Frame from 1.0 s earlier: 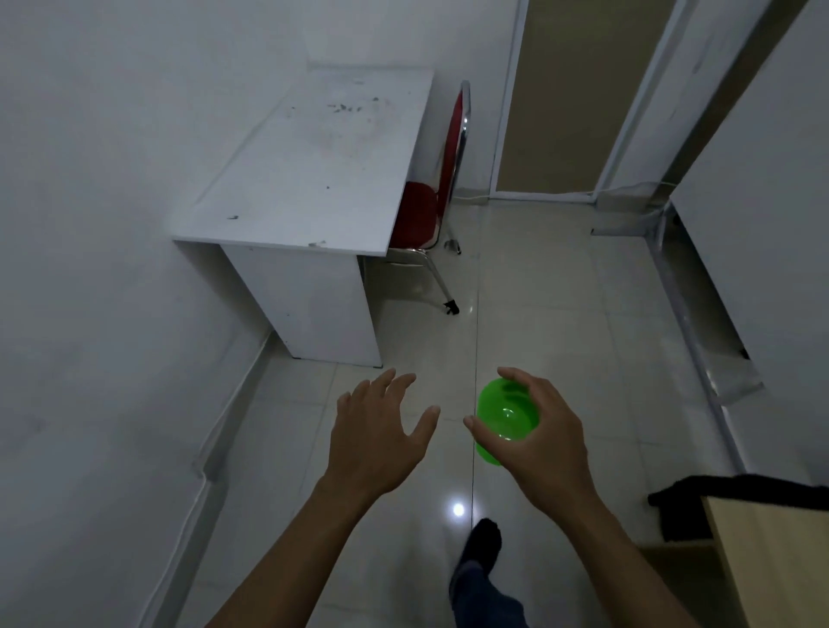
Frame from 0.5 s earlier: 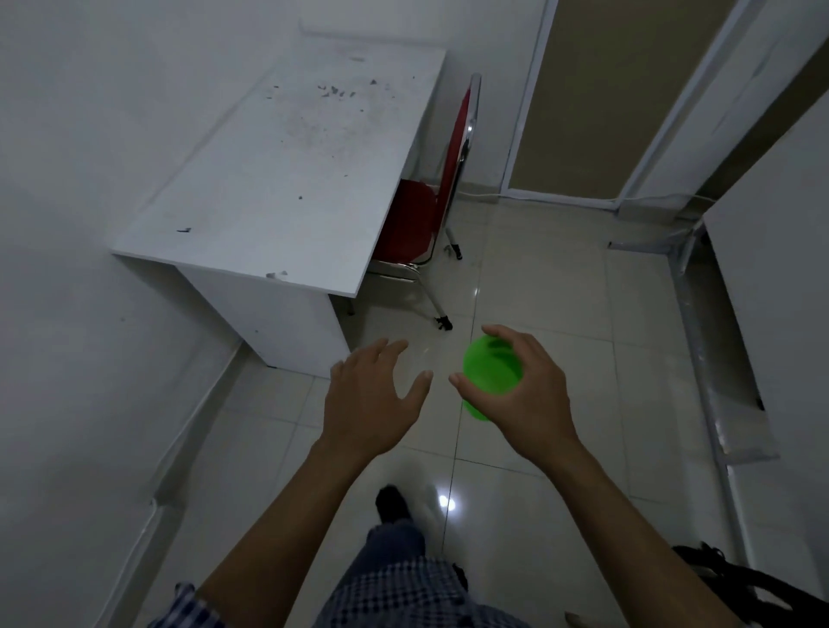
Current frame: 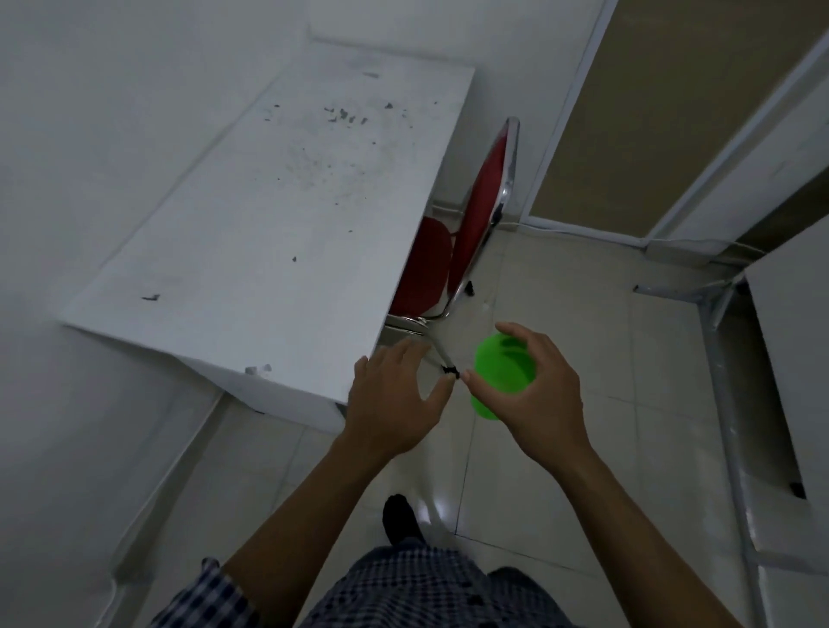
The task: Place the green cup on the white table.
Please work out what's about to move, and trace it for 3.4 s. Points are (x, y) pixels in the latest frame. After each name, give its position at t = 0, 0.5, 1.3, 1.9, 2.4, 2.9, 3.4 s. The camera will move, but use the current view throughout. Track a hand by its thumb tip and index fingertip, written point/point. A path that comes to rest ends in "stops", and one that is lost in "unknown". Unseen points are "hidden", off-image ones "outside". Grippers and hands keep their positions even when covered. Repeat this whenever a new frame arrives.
green plastic cup: (503, 373) (463, 224) (446, 114) (396, 103) (360, 109) (335, 110) (336, 106)
left hand: (449, 376)/(424, 350) (422, 248)/(397, 231) (409, 156)/(383, 155) (376, 158)/(346, 161) (355, 155)/(325, 156) stops
right hand: (463, 379)/(493, 328) (435, 226)/(448, 195) (431, 122)/(428, 96) (390, 114)/(379, 95) (355, 119)/(344, 100) (329, 119)/(318, 102) (334, 117)/(317, 88)

